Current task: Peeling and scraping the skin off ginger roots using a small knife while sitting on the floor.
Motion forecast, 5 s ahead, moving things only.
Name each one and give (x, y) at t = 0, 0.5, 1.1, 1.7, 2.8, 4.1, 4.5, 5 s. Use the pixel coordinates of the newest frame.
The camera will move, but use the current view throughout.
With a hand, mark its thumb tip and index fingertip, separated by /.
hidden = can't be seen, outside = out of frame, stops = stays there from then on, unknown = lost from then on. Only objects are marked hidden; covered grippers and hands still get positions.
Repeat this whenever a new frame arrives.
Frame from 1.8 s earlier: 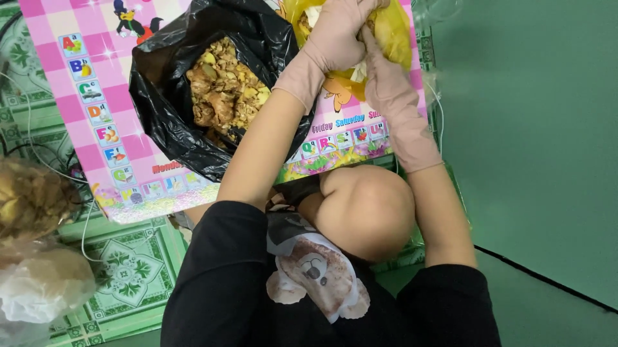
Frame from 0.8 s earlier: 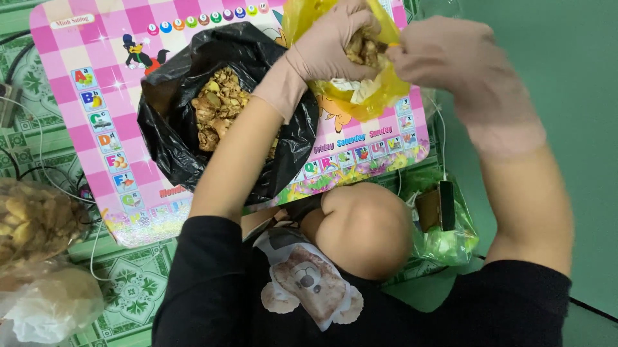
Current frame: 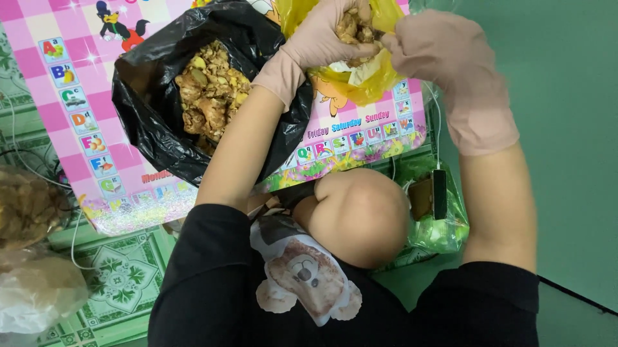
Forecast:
yellow plastic bag: (350, 46) (350, 46) (350, 46) (350, 46) (350, 46) outside (326, 0) (331, 3)
small knife with yellow-orange handle: (382, 37) (389, 41) (389, 49) (388, 54) (483, 23) hidden hidden hidden
knobby unpeeled ginger root: (355, 31) (358, 28) (355, 33) (354, 33) (346, 28) (351, 35) (359, 3) outside
left hand: (373, 52)/(365, 25) (372, 52)/(369, 21) (370, 53)/(358, 27) (367, 56)/(357, 28) (347, 41)/outside (352, 53)/outside (392, 8)/outside outside/(366, 0)
right hand: (396, 38)/(417, 49) (398, 46)/(418, 52) (388, 54)/(412, 67) (389, 59)/(407, 49) (491, 37)/(509, 53) (354, 13)/outside (362, 11)/outside (376, 14)/(370, 5)

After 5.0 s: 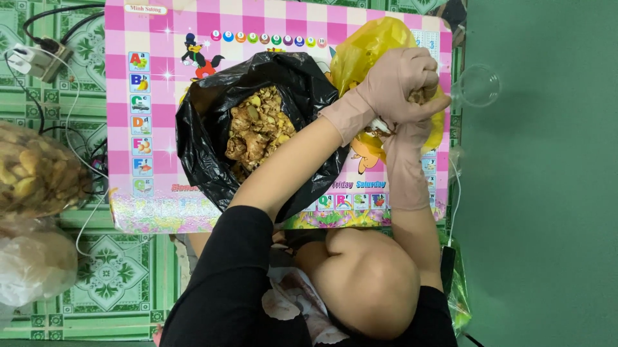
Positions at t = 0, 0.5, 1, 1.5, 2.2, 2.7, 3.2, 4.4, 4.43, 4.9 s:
yellow plastic bag: (386, 82) (381, 93) (393, 99) (392, 97) (394, 93) (404, 96) (395, 94) stops
knobby unpeeled ginger root: (420, 94) (413, 112) (411, 99) (398, 105) (413, 107) (409, 100) stops
left hand: (447, 98)/(422, 95) (418, 62)/(411, 62) (392, 36)/(395, 37) (403, 65)/(375, 81) (369, 103)/(385, 61) (387, 91)/(386, 74) (379, 99)/(392, 83) (275, 126)/(285, 116) (275, 126)/(284, 117) (270, 131)/(276, 126)
right hand: (422, 99)/(417, 91) (436, 96)/(424, 94) (406, 99)/(419, 77) (393, 114)/(403, 88) (412, 125)/(424, 93) (392, 146)/(393, 150) (358, 161)/(355, 157) (383, 158)/(389, 149) (381, 158)/(388, 150) (387, 159)/(390, 157)

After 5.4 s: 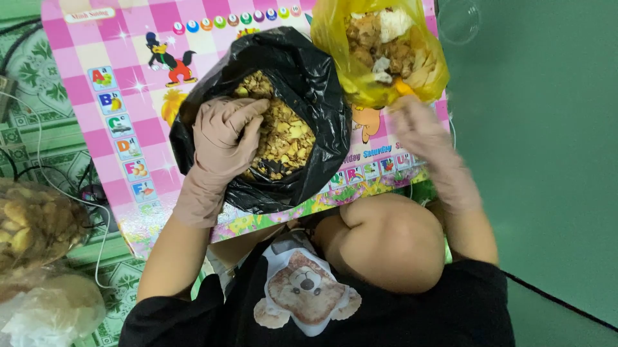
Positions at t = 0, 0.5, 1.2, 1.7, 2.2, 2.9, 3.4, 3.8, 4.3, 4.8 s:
yellow plastic bag: (380, 46) (374, 48) (364, 39) stops
left hand: (255, 122)/(259, 115) (255, 118)/(258, 103) (249, 118)/(257, 105) (282, 95)/(254, 70) (263, 120)/(258, 121) (220, 100)/(233, 114) (224, 108)/(239, 117) (230, 104)/(235, 128) (226, 97)/(227, 131) (214, 121)/(207, 119)
right hand: (397, 115)/(394, 111) (413, 39)/(397, 31) outside (221, 82)/outside (243, 90)/(201, 38) (235, 31)/(189, 106) (287, 89)/(213, 94) (239, 102)/(238, 145) (243, 98)/(237, 136) (266, 102)/(245, 81)

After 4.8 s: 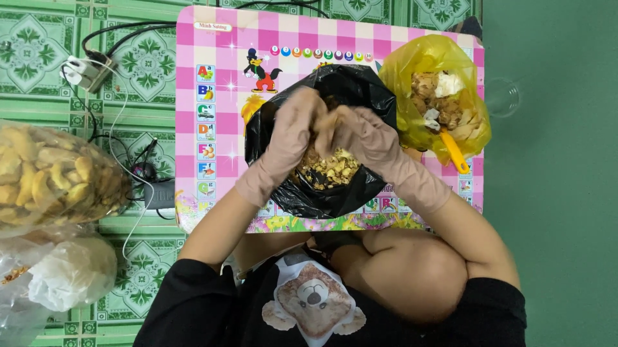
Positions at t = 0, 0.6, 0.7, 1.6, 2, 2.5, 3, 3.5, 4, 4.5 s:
small knife with yellow-orange handle: (450, 144) (450, 144) (450, 144) (450, 144) (450, 144) (450, 144) (450, 144) (450, 144) (441, 143) (468, 140)
left hand: (317, 125)/(306, 123) (352, 151)/(349, 149) (354, 148)/(350, 149) (357, 149)/(350, 150) (372, 174)/(369, 170) (320, 115)/(331, 95) (333, 130)/(352, 111) (312, 106)/(327, 123) (314, 118)/(328, 133) (318, 129)/(328, 131)
right hand: (341, 124)/(333, 103) (320, 126)/(401, 54) (320, 121)/(411, 47) (395, 79)/(411, 36) (439, 88)/(396, 33) (400, 128)/(330, 156) (333, 160)/(335, 171) (370, 126)/(348, 99) (444, 150)/(459, 138) (477, 157)/(494, 139)

